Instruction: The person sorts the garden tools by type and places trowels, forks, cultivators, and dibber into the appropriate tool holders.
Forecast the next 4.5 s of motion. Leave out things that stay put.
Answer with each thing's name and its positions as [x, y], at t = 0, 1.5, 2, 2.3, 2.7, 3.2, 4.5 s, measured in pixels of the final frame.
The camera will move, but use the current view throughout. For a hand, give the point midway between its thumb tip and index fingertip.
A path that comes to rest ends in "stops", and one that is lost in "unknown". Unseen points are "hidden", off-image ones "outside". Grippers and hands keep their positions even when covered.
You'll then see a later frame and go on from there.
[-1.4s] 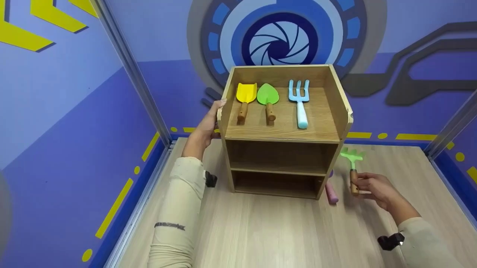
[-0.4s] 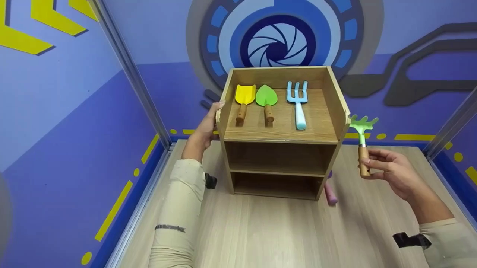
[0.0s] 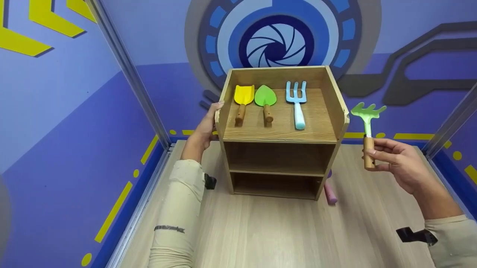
green hand rake with wooden handle: [368, 136] [340, 133] [323, 143] [316, 149] [305, 160] [289, 173] [273, 174]
right hand: [369, 150] [342, 150] [326, 160] [321, 165] [311, 174] [296, 188] [276, 187]

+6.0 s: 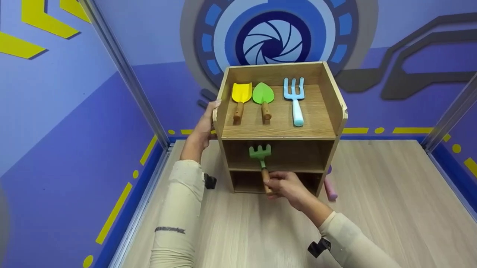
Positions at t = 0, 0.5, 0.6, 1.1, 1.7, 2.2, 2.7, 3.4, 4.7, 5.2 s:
green hand rake with wooden handle: [264, 168] [263, 166] [263, 166] [260, 163] [259, 158] [258, 153] [258, 148] stops
right hand: [268, 181] [266, 181] [266, 181] [264, 181] [264, 181] [263, 179] [261, 176] [261, 174] [293, 192] [318, 200]

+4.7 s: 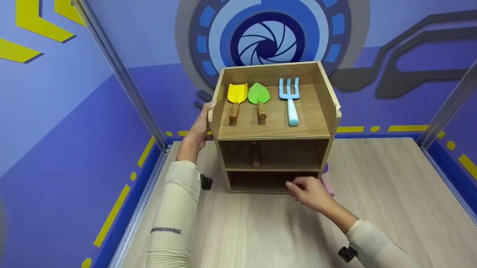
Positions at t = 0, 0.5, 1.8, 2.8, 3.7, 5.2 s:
right hand: [290, 191] [314, 199] [333, 191] [327, 189] [326, 189] [332, 189]

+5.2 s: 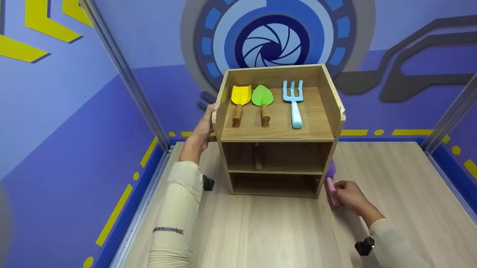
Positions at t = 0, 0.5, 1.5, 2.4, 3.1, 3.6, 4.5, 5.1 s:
purple trowel with pink handle: [329, 179] [335, 171] [347, 159] [347, 158] [342, 162] [328, 169] [316, 169] [304, 171]
right hand: [335, 192] [339, 186] [347, 175] [346, 172] [343, 176] [331, 181] [322, 185] [310, 188]

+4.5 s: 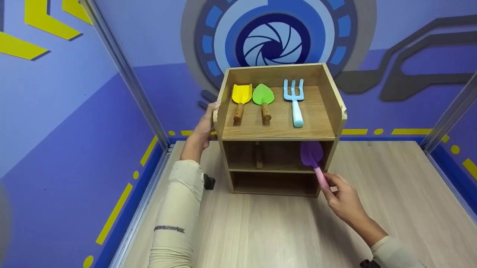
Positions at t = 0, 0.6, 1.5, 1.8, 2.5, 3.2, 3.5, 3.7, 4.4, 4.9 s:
purple trowel with pink handle: [317, 168] [304, 170] [298, 166] [298, 165] [297, 163] [296, 161] [294, 158] [293, 155] [292, 150] [291, 147]
right hand: [322, 183] [311, 187] [303, 179] [302, 174] [302, 178] [303, 181] [302, 179] [300, 178] [297, 177] [295, 175]

